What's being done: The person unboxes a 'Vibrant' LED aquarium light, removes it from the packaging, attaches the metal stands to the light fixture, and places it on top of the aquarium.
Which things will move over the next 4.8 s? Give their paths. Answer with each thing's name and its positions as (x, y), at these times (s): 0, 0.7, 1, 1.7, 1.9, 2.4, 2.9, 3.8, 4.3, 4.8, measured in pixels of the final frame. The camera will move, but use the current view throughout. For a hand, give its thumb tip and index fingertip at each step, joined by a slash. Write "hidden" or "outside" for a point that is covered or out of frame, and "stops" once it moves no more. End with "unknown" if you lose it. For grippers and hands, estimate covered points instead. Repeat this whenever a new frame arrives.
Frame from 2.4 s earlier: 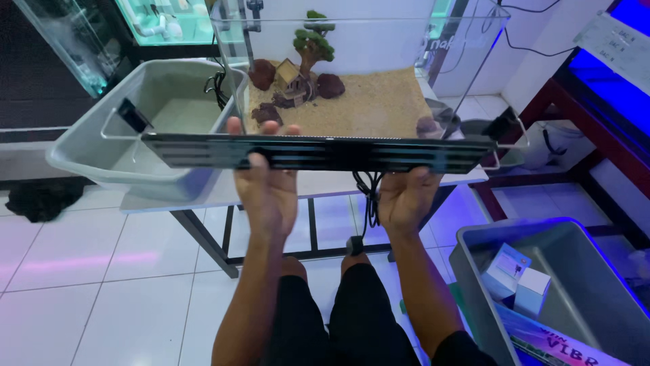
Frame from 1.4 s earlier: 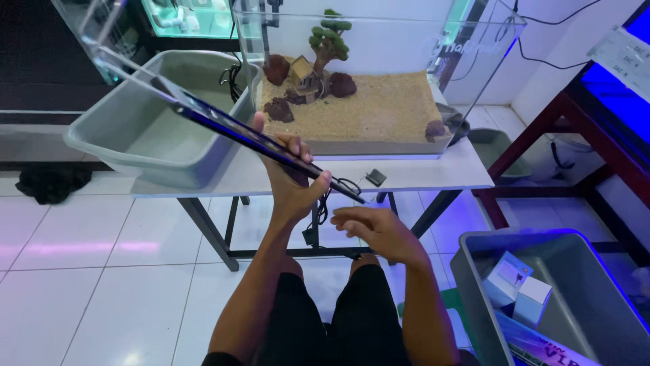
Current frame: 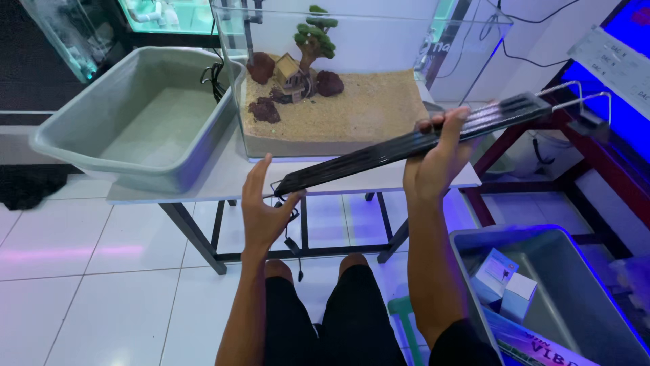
black LED aquarium light with metal stands: (411, 145) (396, 157) (382, 142) (369, 137) (362, 147) (349, 129) (358, 111) (357, 53) outside outside
left hand: (303, 191)/(269, 154) (271, 192)/(265, 157) (241, 184)/(240, 161) (232, 197)/(228, 175) (224, 191)/(223, 172) (214, 139)/(220, 125) (228, 115)/(237, 107) (222, 55)/(218, 38) outside outside
right hand: (469, 108)/(466, 114) (492, 145)/(474, 127) (493, 136)/(487, 113) (487, 84)/(514, 90) (482, 116)/(542, 74) (491, 131)/(468, 107) (496, 109)/(475, 92) (503, 55)/(479, 42) outside outside

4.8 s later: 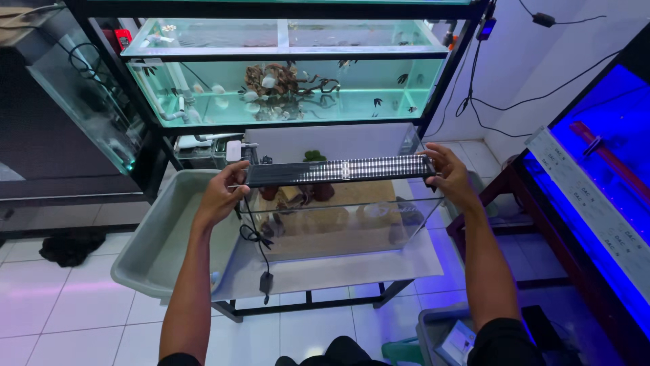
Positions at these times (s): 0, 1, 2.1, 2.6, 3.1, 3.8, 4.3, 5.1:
left hand: (249, 186)/(245, 164) (255, 186)/(252, 159) (258, 188)/(258, 165) (258, 187)/(255, 164) (260, 187)/(259, 164) (263, 189)/(254, 160) (263, 185)/(261, 161) (266, 187)/(263, 159)
right hand: (423, 182)/(427, 141) (408, 181)/(407, 149) (419, 181)/(415, 151) (429, 175)/(416, 152) (413, 185)/(414, 151) (416, 180)/(414, 153) (415, 177)/(421, 146) (413, 178)/(414, 151)

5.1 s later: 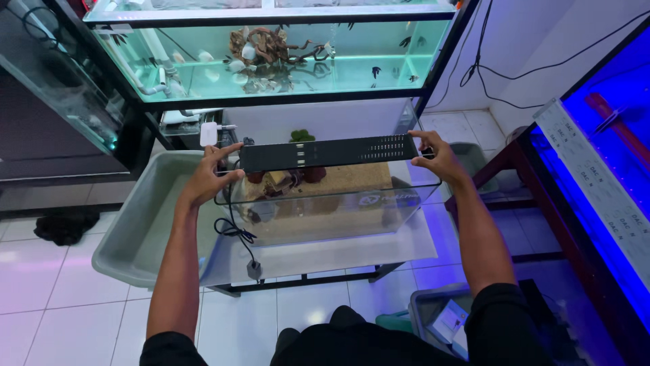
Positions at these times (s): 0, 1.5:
left hand: (246, 176)/(242, 145) (305, 231)/(328, 185)
right hand: (409, 163)/(411, 132) (344, 234)/(339, 188)

